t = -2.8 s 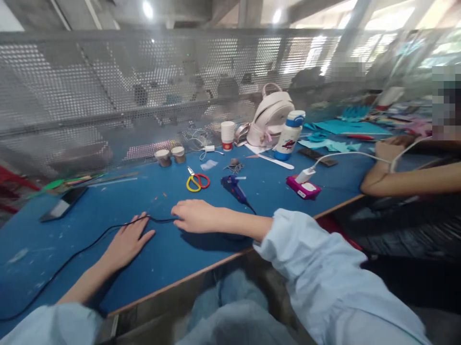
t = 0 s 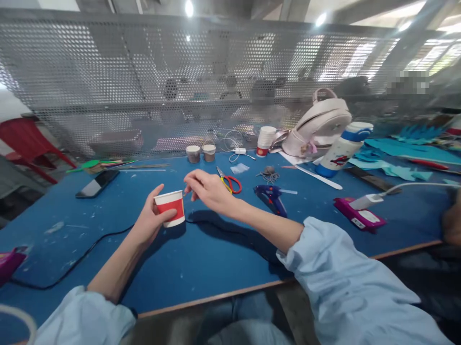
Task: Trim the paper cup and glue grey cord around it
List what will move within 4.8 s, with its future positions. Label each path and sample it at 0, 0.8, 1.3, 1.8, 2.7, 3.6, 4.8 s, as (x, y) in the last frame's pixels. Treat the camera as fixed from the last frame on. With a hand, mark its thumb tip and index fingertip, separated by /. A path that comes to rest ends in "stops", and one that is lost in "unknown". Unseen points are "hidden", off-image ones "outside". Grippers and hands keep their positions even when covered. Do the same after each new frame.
red and white paper cup: (171, 209) (99, 194) (108, 195) (124, 197) (184, 219) (176, 217) (175, 209)
scissors with red and yellow handles: (225, 180) (225, 180) (225, 180) (225, 180) (222, 181) (231, 209) (225, 221)
left hand: (178, 207)/(163, 185) (74, 193)/(105, 182) (83, 192)/(118, 179) (106, 196)/(135, 182) (190, 222)/(181, 195) (180, 200)/(180, 198) (186, 205)/(166, 189)
right hand: (186, 179)/(184, 185) (152, 202)/(153, 197) (138, 196)/(140, 197) (190, 201)/(185, 200) (219, 187)/(223, 182) (225, 223)/(223, 213) (223, 230)/(219, 220)

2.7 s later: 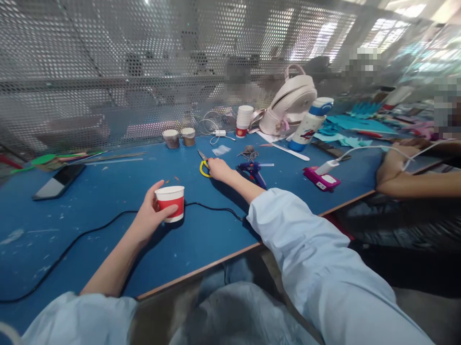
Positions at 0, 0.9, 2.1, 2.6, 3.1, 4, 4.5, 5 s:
red and white paper cup: (171, 204) (162, 203) (161, 195) stops
scissors with red and yellow handles: (205, 164) (217, 187) (213, 200) stops
left hand: (177, 206)/(165, 181) (163, 186)/(164, 185) (171, 191)/(146, 177) (172, 191)/(146, 178) (175, 191)/(148, 176) stops
right hand: (203, 170)/(206, 165) (213, 201)/(209, 193) (211, 209)/(206, 201) (212, 208)/(207, 199) (210, 211)/(208, 202) (211, 212)/(210, 207) stops

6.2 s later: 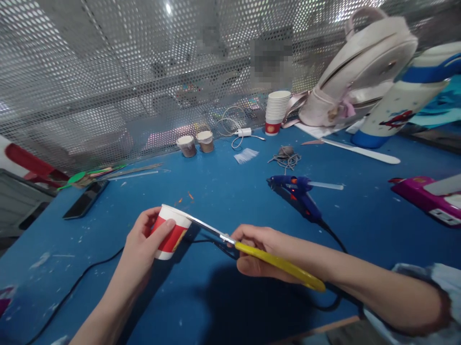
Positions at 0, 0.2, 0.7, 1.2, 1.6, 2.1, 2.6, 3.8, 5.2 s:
red and white paper cup: (170, 232) (169, 232) (171, 232) (172, 232) (180, 235) (171, 227) (168, 225) (168, 226) (168, 214)
scissors with red and yellow handles: (238, 245) (237, 246) (235, 250) (232, 248) (231, 249) (233, 248) (232, 248) (232, 248) (229, 250)
left hand: (175, 216)/(165, 208) (175, 217)/(164, 209) (178, 221)/(168, 204) (176, 219)/(166, 206) (185, 223)/(175, 207) (180, 220)/(160, 205) (179, 222)/(156, 204) (181, 225)/(157, 204) (174, 222)/(148, 221)
right hand: (229, 265)/(235, 251) (229, 268)/(235, 252) (227, 279)/(234, 254) (222, 276)/(227, 249) (224, 276)/(224, 246) (226, 275)/(229, 250) (225, 276)/(229, 249) (224, 275)/(234, 252) (228, 233)/(218, 268)

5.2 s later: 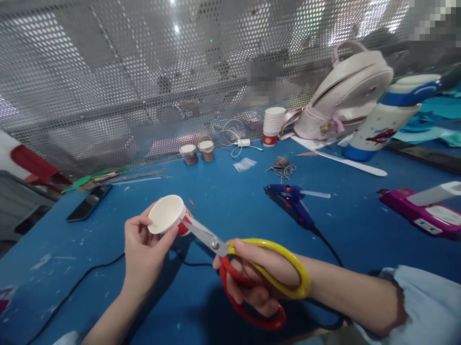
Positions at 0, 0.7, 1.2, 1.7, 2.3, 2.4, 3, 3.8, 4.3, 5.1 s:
red and white paper cup: (171, 218) (180, 216) (176, 217) (178, 218) (180, 220) (180, 220) (179, 218) (180, 221) (174, 233) (170, 235)
left hand: (176, 225)/(151, 223) (178, 227)/(176, 226) (180, 230)/(178, 231) (180, 231)/(181, 232) (179, 230)/(178, 222) (179, 230)/(179, 224) (181, 230)/(180, 227) (184, 229)/(182, 226) (176, 219)/(168, 208) (176, 224)/(161, 210)
right hand: (227, 235)/(217, 270) (227, 228)/(217, 276) (229, 227)/(219, 275) (226, 230)/(219, 278) (226, 229)/(222, 276) (226, 230)/(221, 277) (229, 231)/(220, 278) (226, 231)/(221, 275) (228, 276)/(231, 259) (225, 267)/(229, 252)

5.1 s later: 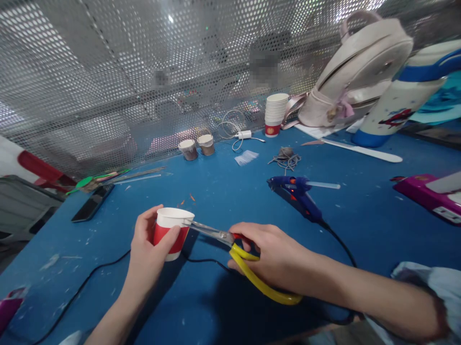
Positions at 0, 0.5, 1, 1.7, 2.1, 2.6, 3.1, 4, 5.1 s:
red and white paper cup: (172, 233) (174, 235) (178, 221) (178, 224) stops
left hand: (177, 222)/(162, 208) (179, 223)/(167, 209) (177, 225)/(174, 231) (179, 229)/(182, 229) (179, 231)/(183, 230) (180, 233)/(183, 232) (180, 234)/(184, 234) (180, 231)/(182, 234) (183, 234)/(182, 244)
right hand: (228, 263)/(232, 248) (226, 267)/(229, 250) (226, 262)/(227, 240) (234, 251)/(230, 232) (233, 253)/(231, 234) (231, 254)/(235, 240) (228, 258)/(235, 241) (226, 260)/(232, 239) (231, 256)/(235, 243)

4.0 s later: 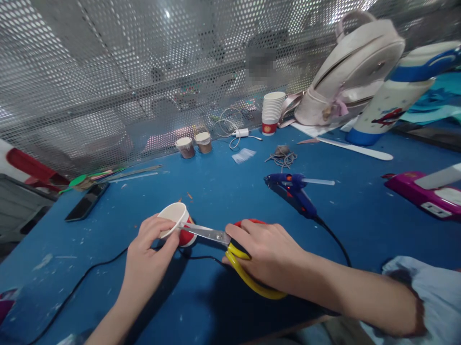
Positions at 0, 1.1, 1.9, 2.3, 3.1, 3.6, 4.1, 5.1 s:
red and white paper cup: (178, 225) (175, 225) (174, 223) (179, 231) (171, 235) (171, 235) (174, 236) (174, 240)
scissors with red and yellow handles: (230, 241) (230, 244) (231, 249) stops
left hand: (177, 228)/(180, 231) (180, 232)/(179, 241) (178, 226)/(159, 202) (176, 222)/(164, 200) (177, 223)/(168, 208) (178, 223)/(169, 208) (180, 224)/(173, 211) (184, 219)/(177, 212)
right hand: (224, 256)/(230, 236) (229, 253)/(233, 239) (223, 267)/(232, 254) (221, 266)/(226, 264) (225, 269)/(232, 261) (223, 273)/(230, 259) (220, 274)/(227, 256) (219, 273)/(224, 257)

